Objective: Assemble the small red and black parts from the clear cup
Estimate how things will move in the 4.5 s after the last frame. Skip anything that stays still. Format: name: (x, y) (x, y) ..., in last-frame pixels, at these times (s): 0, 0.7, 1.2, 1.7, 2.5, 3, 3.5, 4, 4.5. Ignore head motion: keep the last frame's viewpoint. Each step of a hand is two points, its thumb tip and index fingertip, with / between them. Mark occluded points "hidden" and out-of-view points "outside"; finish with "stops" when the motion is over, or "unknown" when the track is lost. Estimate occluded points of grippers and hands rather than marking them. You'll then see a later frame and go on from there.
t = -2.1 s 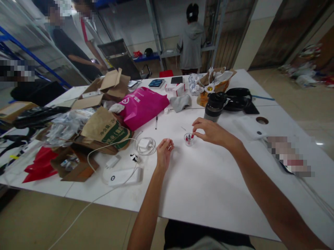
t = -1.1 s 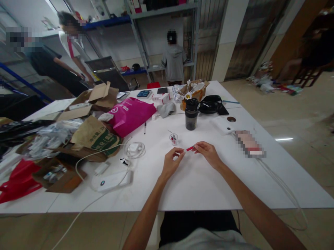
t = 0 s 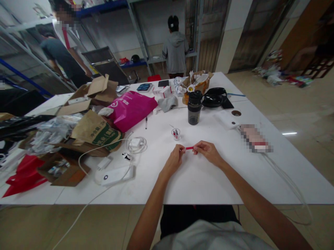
small red plug: (189, 148) (190, 150) (190, 148) (188, 148) (180, 141) (177, 145) (172, 148) stops
tiny metal nut: hidden hidden hidden hidden (201, 141) (209, 141) stops
left hand: (184, 150)/(184, 151) (187, 152)/(187, 157) (187, 151)/(188, 151) (187, 151)/(188, 149) (180, 144)/(180, 141) (175, 147)/(175, 147) (174, 150)/(172, 153) (174, 146)/(171, 152) (160, 141)/(158, 142)
right hand: (194, 149)/(194, 149) (194, 148)/(195, 151) (193, 150)/(193, 148) (193, 148)/(192, 149) (203, 140)/(204, 138) (209, 141)/(208, 141) (209, 142)/(208, 142) (211, 136)/(212, 136) (223, 130)/(225, 131)

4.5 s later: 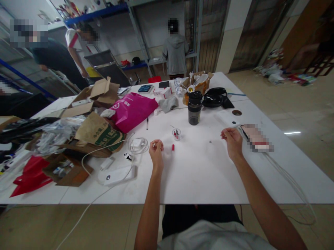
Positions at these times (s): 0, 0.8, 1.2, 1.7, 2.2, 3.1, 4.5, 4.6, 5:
small red plug: hidden hidden hidden (175, 135) (174, 134) (186, 149) (191, 150) stops
left hand: (161, 141)/(159, 142) (161, 140)/(161, 143) (161, 140)/(161, 143) (162, 139)/(162, 142) (162, 139)/(162, 142) (189, 151)/(190, 150) stops
right hand: (223, 130)/(225, 131) (181, 130)/(181, 131) (176, 131)/(175, 131) (176, 133)/(175, 135) (175, 131)/(174, 133) (189, 144)/(190, 145) (196, 149)/(195, 150) stops

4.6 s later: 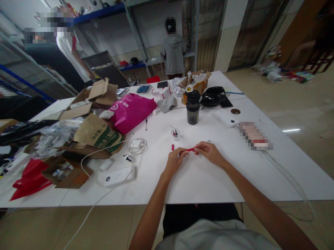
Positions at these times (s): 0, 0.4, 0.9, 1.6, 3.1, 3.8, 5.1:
small red plug: (190, 149) (190, 149) (190, 149) (191, 148) (179, 148) (176, 150) (172, 148)
left hand: (188, 152)/(189, 152) (188, 152)/(189, 151) (188, 152)/(189, 149) (188, 151)/(190, 152) (180, 151)/(177, 154) (177, 151)/(176, 152) (173, 148)/(174, 148)
right hand: (195, 150)/(195, 149) (194, 149)/(195, 149) (195, 149)/(194, 145) (195, 148)/(195, 146) (214, 140)/(213, 140) (213, 139)/(211, 136) (174, 132)/(174, 131)

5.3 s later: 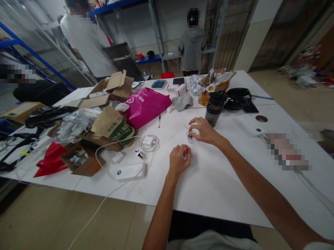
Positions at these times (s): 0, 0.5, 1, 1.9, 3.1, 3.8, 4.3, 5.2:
small red plug: (189, 136) (190, 135) (190, 134) (203, 151) stops
left hand: (188, 151)/(189, 151) (188, 151)/(189, 151) (189, 151)/(190, 150) (201, 156)/(202, 153) stops
right hand: (190, 133)/(190, 133) (189, 134)/(189, 134) (189, 134)/(189, 135) (210, 148)/(209, 148) (209, 156)/(209, 153) (210, 153)/(208, 153) (209, 155)/(209, 153) (207, 150)/(209, 159)

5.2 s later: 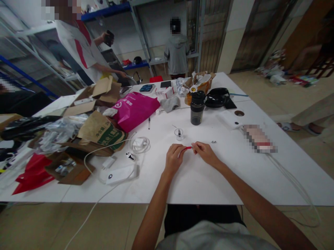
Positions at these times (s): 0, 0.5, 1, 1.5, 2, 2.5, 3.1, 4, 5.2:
small red plug: (188, 147) (174, 125) (174, 127) (177, 133) stops
small black plug: (180, 133) (180, 133) (180, 133) (180, 133) (180, 133) (180, 133) (179, 133) (192, 141) (195, 147)
left hand: (186, 150)/(187, 149) (176, 126)/(175, 126) (176, 128)/(175, 127) (167, 127)/(170, 127) (168, 126)/(171, 129) (168, 126)/(171, 129) (169, 126)/(171, 130) (189, 145)/(189, 142) (193, 150)/(194, 149)
right hand: (192, 144)/(195, 153) (172, 120)/(179, 123) (174, 123)/(174, 125) (176, 129)/(176, 130) (177, 132)/(175, 134) (176, 131)/(177, 131) (178, 130)/(178, 130) (198, 138)/(198, 141) (199, 148)/(201, 146)

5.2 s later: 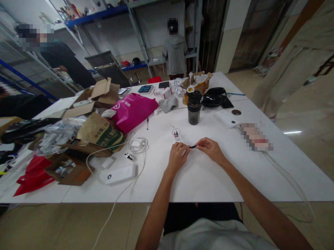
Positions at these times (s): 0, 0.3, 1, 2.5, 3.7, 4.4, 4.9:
small black plug: (192, 147) (190, 146) (183, 148) (180, 148) (180, 148) (180, 148) hidden
small black plug: (177, 134) (177, 134) (177, 134) (177, 134) (176, 133) (176, 127) (190, 143)
tiny metal nut: hidden (200, 142) (216, 141) (215, 141) (215, 141) (215, 141) hidden
left hand: (190, 149)/(191, 148) (186, 146)/(188, 153) (184, 150)/(181, 156) (168, 140)/(166, 141) (163, 135)/(163, 135) (166, 132)/(166, 134) (189, 146)/(189, 145)
right hand: (196, 148)/(198, 145) (200, 145)/(203, 140) (217, 140)/(218, 142) (226, 134)/(228, 134) (177, 133)/(176, 132) (178, 125)/(178, 125) (196, 142)/(195, 143)

